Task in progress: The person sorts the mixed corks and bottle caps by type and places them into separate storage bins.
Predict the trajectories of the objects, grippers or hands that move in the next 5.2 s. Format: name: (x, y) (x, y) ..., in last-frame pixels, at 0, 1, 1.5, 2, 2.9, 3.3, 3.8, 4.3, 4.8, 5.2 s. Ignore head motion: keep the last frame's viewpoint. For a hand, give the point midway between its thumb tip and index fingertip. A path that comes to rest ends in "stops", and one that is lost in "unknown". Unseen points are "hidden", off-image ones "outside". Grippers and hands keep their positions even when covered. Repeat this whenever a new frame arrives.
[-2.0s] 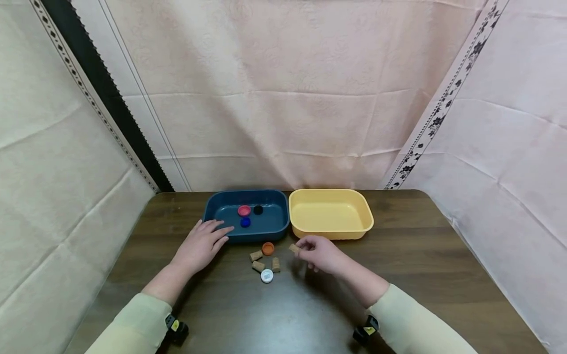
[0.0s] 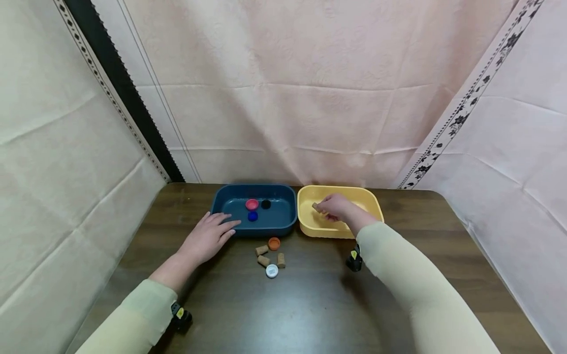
right hand: (315, 209) (316, 210) (320, 207) (318, 198) (304, 236) (301, 244) (291, 248) (278, 256) (276, 258) (275, 259)

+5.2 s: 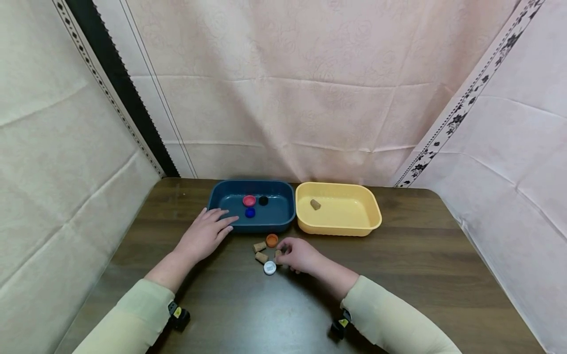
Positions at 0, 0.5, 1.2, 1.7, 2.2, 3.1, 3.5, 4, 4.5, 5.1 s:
tan cork: (278, 257) (279, 256) (285, 244) (300, 227) (308, 221) (329, 198) (331, 198) (329, 202) stops
right hand: (273, 256) (274, 255) (281, 242) (295, 227) (303, 221) (325, 198) (327, 198) (325, 203) (327, 207) (328, 202)

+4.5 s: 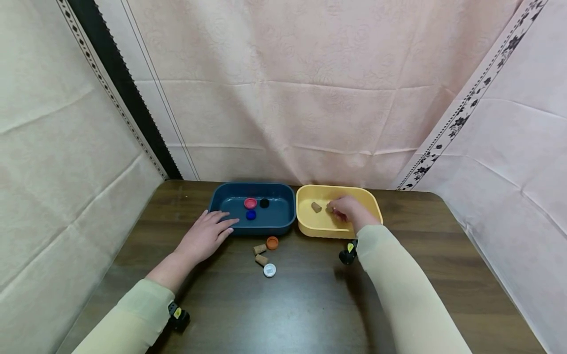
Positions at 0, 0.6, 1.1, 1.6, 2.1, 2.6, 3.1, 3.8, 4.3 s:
right hand: (328, 209) (329, 205) (330, 202) (325, 207) (312, 230) (303, 246) (289, 250) (270, 267) (266, 270)

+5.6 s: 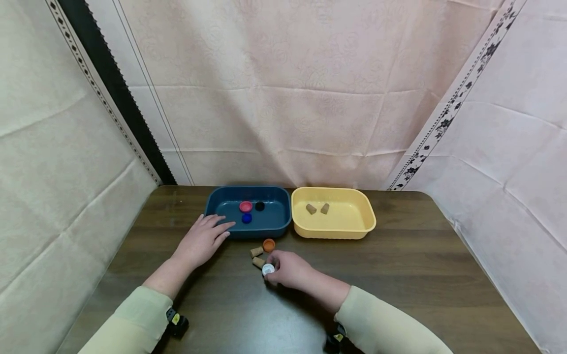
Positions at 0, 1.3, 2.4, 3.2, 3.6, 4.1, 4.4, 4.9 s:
white bottle cap: (268, 269) (268, 228) (262, 201) (260, 213) stops
right hand: (264, 273) (264, 228) (259, 203) (258, 215) (258, 214) (257, 205) (260, 203) (270, 217)

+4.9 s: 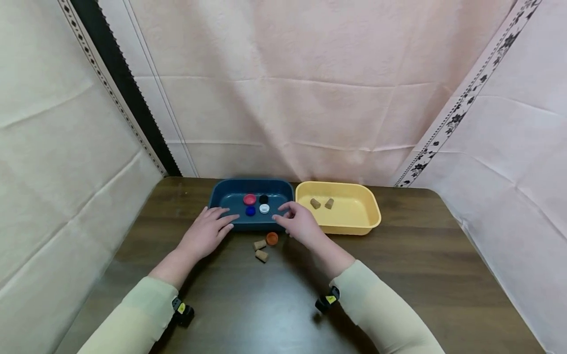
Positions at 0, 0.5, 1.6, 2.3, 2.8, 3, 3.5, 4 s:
orange bottle cap: (272, 239) (272, 239) (272, 239) (271, 239) (271, 239) (272, 238) (276, 232) (274, 224)
right hand: (273, 214) (280, 236) (272, 240) (267, 241) (267, 240) (268, 239) (271, 233) (269, 225)

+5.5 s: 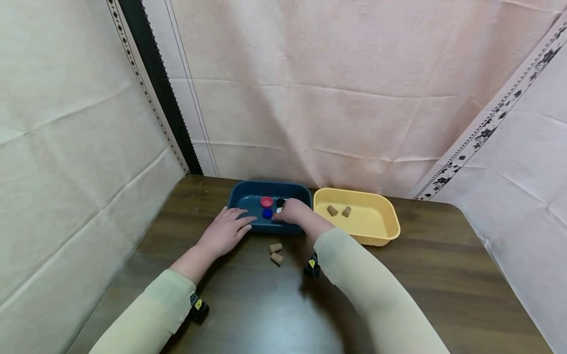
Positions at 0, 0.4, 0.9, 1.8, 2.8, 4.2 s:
right hand: (274, 217) (275, 219) (275, 217) (284, 217) (289, 244) (275, 260)

